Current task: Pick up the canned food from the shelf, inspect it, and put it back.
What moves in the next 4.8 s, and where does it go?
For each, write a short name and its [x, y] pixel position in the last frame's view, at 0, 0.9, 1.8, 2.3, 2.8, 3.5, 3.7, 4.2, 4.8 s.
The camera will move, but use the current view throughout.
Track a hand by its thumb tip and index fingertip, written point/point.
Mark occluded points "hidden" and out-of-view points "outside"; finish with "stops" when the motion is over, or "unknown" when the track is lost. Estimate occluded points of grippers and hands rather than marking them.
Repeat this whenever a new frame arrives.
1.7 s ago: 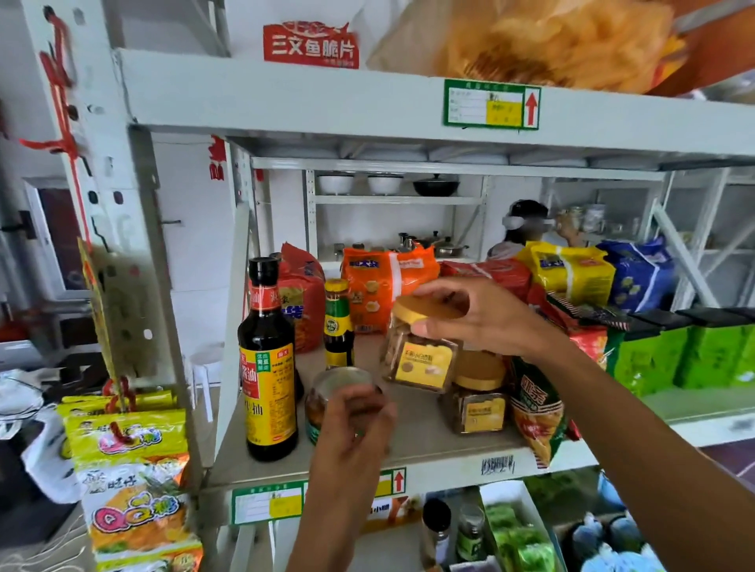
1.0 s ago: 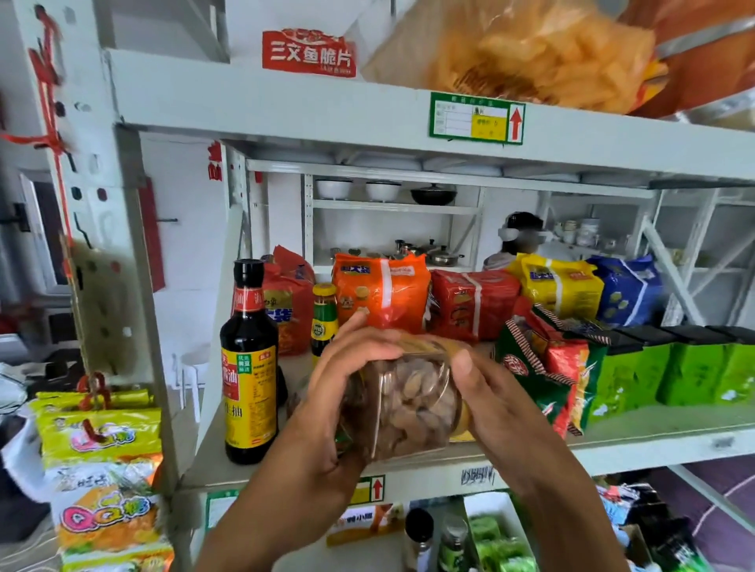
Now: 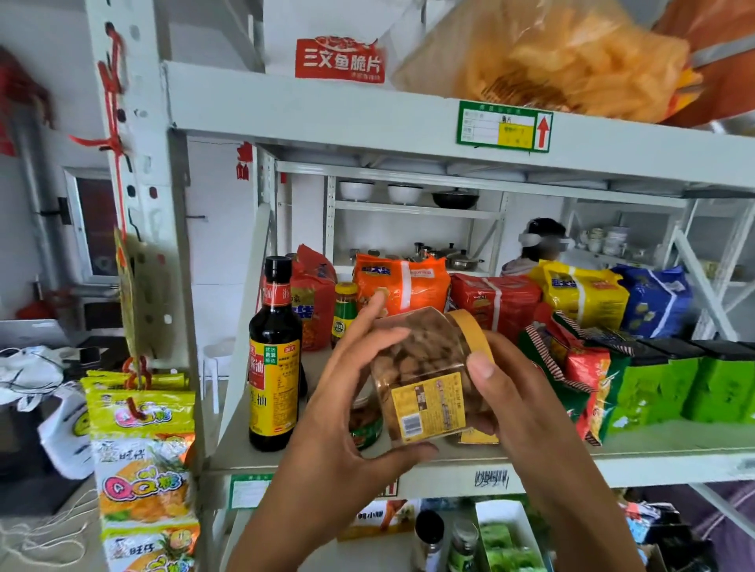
clear nut jar with yellow lid: [429, 377] [405, 358] [412, 372] [401, 386] [412, 406] stops
clear nut jar with yellow lid: hidden hidden hidden [406, 338] [412, 331] [442, 340] [443, 351] [437, 353] [418, 335]
left hand: [444, 452]/[414, 327] [437, 410]/[374, 333] [421, 395]/[397, 325] [409, 396]/[405, 350] [397, 393]/[402, 349] [459, 390]/[424, 289] [462, 407]/[425, 295] [437, 411]/[394, 311] [447, 388]/[393, 320]
right hand: [483, 366]/[445, 334] [424, 336]/[421, 322] [420, 376]/[403, 332] [409, 332]/[413, 300] [411, 351]/[406, 306] [467, 321]/[461, 284] [482, 314]/[455, 301] [497, 329]/[451, 313] [415, 302]/[414, 274]

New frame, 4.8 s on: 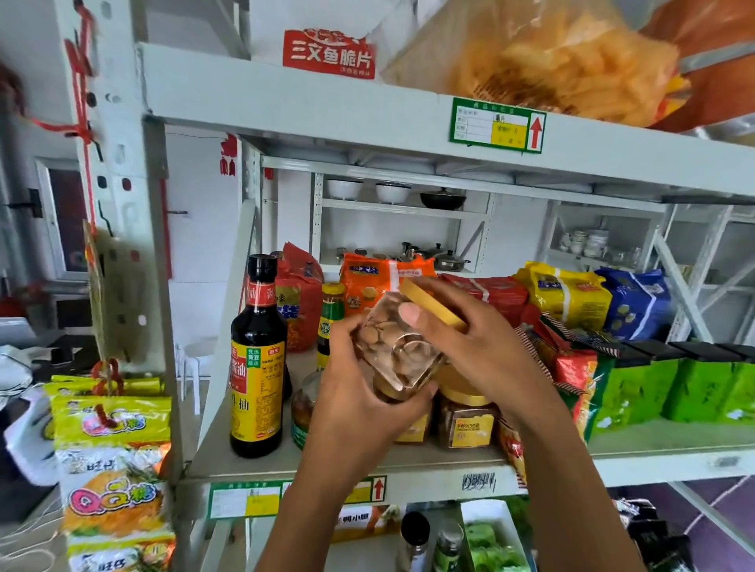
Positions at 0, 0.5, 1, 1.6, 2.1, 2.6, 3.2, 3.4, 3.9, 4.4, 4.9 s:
round glass sauce jar with green label: [454, 359] [454, 359] [454, 359] [461, 357] [485, 307] [524, 297] [558, 286] [582, 309] [634, 338] [624, 375] [559, 330]
left hand: [438, 392]/[382, 322] [398, 373]/[383, 320] [411, 368]/[375, 306] [424, 381]/[364, 309] [438, 359]/[386, 280] [579, 374]/[470, 260] [592, 364]/[517, 225] [673, 391]/[545, 245] [698, 331]/[546, 313] [671, 452]/[545, 329] [573, 371]/[497, 283]
right hand: [406, 304]/[405, 274] [374, 325]/[400, 306] [443, 291]/[440, 301] [438, 355]/[446, 352] [458, 273]/[473, 280] [543, 243]/[514, 239] [592, 240]/[520, 236] [626, 264]/[518, 289] [688, 324]/[560, 302] [662, 351]/[590, 305] [599, 272]/[512, 274]

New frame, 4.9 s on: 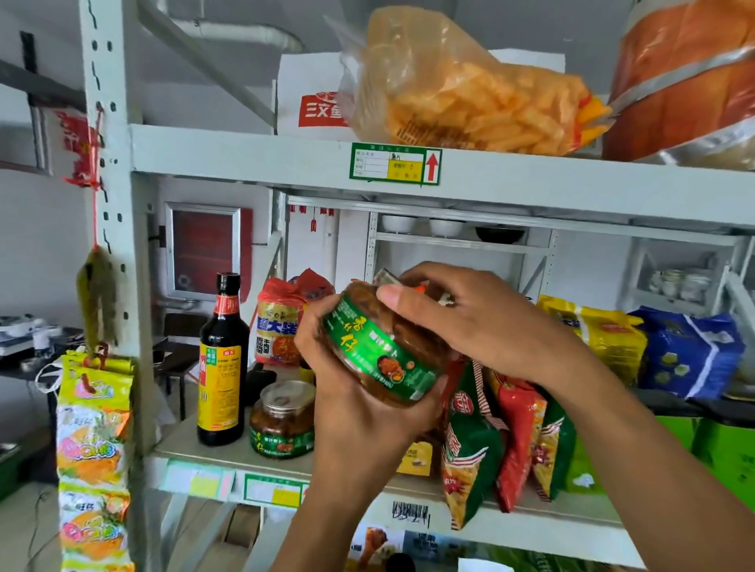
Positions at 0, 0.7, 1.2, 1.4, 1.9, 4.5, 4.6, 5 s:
round glass sauce jar with green label: [385, 342] [413, 319] [419, 375] [418, 376] hidden hidden hidden hidden
clear nut jar with yellow lid: [416, 455] [416, 455] [416, 455] [416, 455] [410, 434] [425, 401] [424, 398] [415, 424]
left hand: [442, 393]/[349, 298] [357, 345]/[364, 312] [354, 362]/[368, 331] [355, 362]/[365, 331] [327, 375]/[315, 340] [402, 396]/[399, 328] [370, 387]/[389, 332] [392, 471]/[367, 341]
right hand: [383, 286]/[384, 293] [394, 297]/[421, 297] [404, 372]/[414, 366] [406, 378]/[408, 368] [395, 426]/[400, 387] unknown

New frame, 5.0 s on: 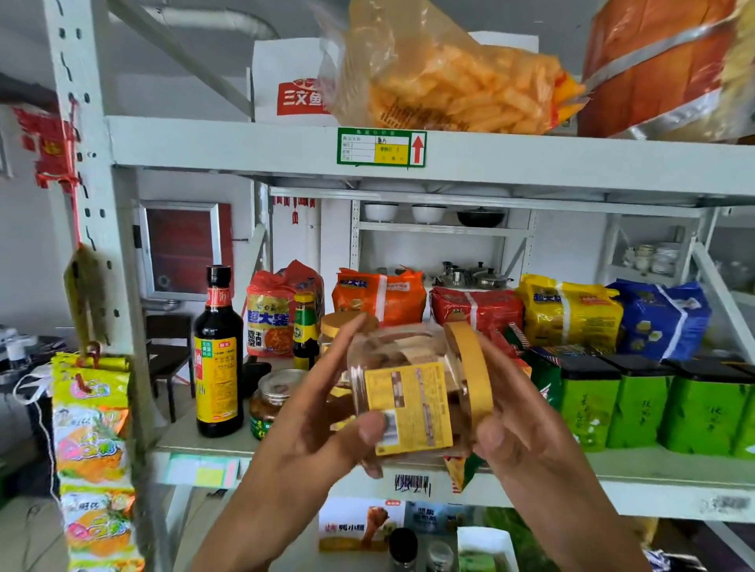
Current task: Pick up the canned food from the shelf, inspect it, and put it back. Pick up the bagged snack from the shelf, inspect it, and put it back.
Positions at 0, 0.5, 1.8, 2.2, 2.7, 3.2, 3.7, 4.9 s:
clear nut jar with yellow lid: [419, 392] [428, 409] [406, 369] [407, 395] [438, 393] stops
green prawn cracker bag: [460, 472] [460, 472] [460, 472] [460, 472] [469, 397] [514, 399] [550, 453] [540, 429]
left hand: [401, 433]/[367, 319] [422, 487]/[397, 351] [393, 451]/[405, 441] [409, 454]/[424, 440] [433, 461]/[435, 411] [433, 426]/[427, 388] [488, 442]/[490, 416] [466, 414]/[457, 362]
right hand: [478, 433]/[461, 333] [512, 398]/[449, 354] [397, 370]/[393, 327] [394, 403]/[393, 360] [441, 417]/[478, 367] [495, 404]/[540, 366] [574, 419]/[546, 404] [549, 419]/[548, 392]

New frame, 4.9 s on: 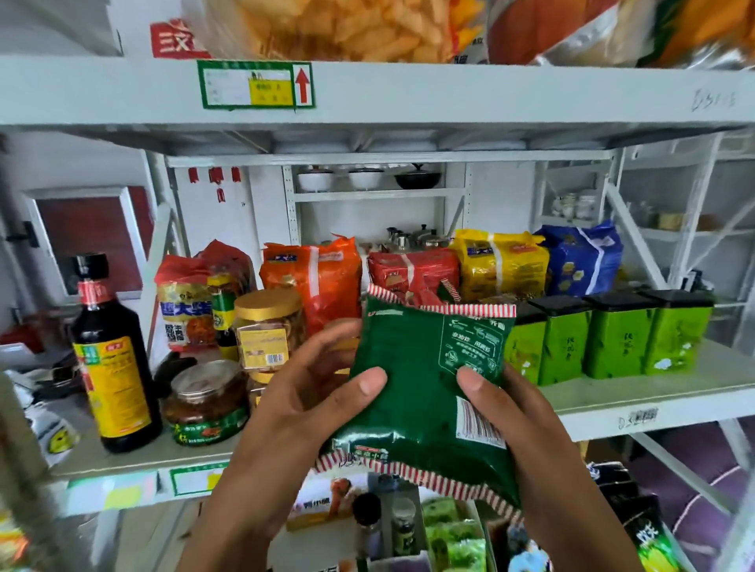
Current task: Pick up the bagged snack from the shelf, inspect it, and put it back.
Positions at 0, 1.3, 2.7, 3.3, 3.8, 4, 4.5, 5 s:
green prawn cracker bag: [427, 399] [434, 389] [406, 339] [400, 364] [402, 361] [402, 364] [413, 425] [413, 425]
red Bugles snack bag: [404, 368] [404, 368] [404, 368] [429, 341] [448, 318] [465, 302] [486, 305] [468, 330]
left hand: [379, 385]/[371, 328] [379, 395]/[387, 344] [372, 358]/[387, 331] [402, 360]/[395, 318] [416, 371]/[396, 321] [430, 345]/[395, 317] [447, 326]/[433, 283] [405, 334]/[399, 317]
right hand: [464, 376]/[467, 346] [428, 403]/[457, 342] [391, 350]/[429, 303] [427, 322]/[447, 274] [463, 293]/[460, 278] [500, 258]/[494, 243] [530, 261]/[533, 226] [467, 340]/[511, 324]

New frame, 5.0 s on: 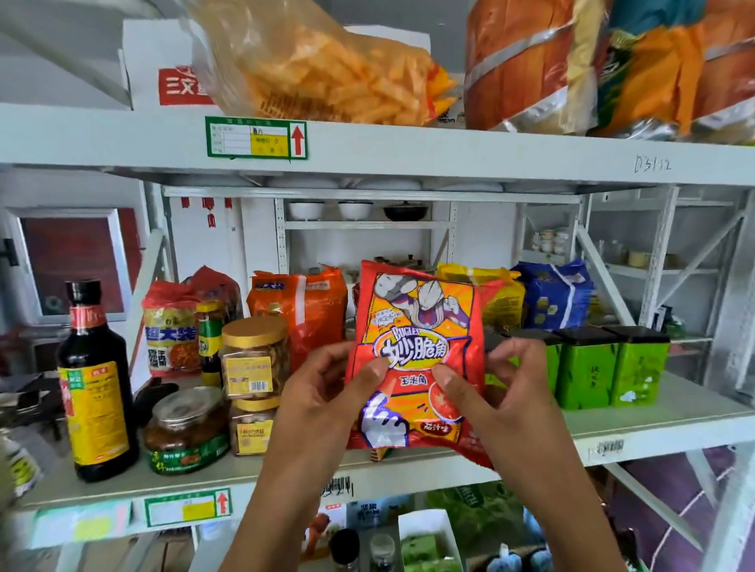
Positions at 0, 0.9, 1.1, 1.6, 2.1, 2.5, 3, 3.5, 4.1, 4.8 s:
green prawn cracker bag: [380, 454] hidden hidden hidden [404, 389] [383, 394] [385, 402] [379, 403] [382, 403] [391, 390]
red Bugles snack bag: [421, 363] [433, 376] [435, 408] [421, 352] [492, 386] [476, 381] [419, 361] [415, 385] [415, 380] hidden
green prawn cracker bag: [450, 418] [450, 418] [450, 418] [450, 418] [450, 418] [450, 418] [450, 418] [450, 418] [441, 352] [468, 351]
left hand: [381, 364]/[377, 347] [410, 408]/[398, 361] [389, 386]/[380, 360] [419, 402]/[394, 377] [435, 393]/[428, 329] [402, 379]/[391, 361] [395, 375]/[389, 359] [440, 366]/[428, 336] [421, 355]/[418, 332] [465, 390]/[462, 345]
right hand: [437, 371]/[478, 356] [495, 387]/[453, 381] [486, 389]/[446, 391] [464, 384]/[460, 375] [484, 389]/[500, 383] [471, 382]/[478, 382] [412, 363]/[442, 350] [431, 407]/[443, 398] [454, 339]/[460, 351] [548, 315]/[539, 317]

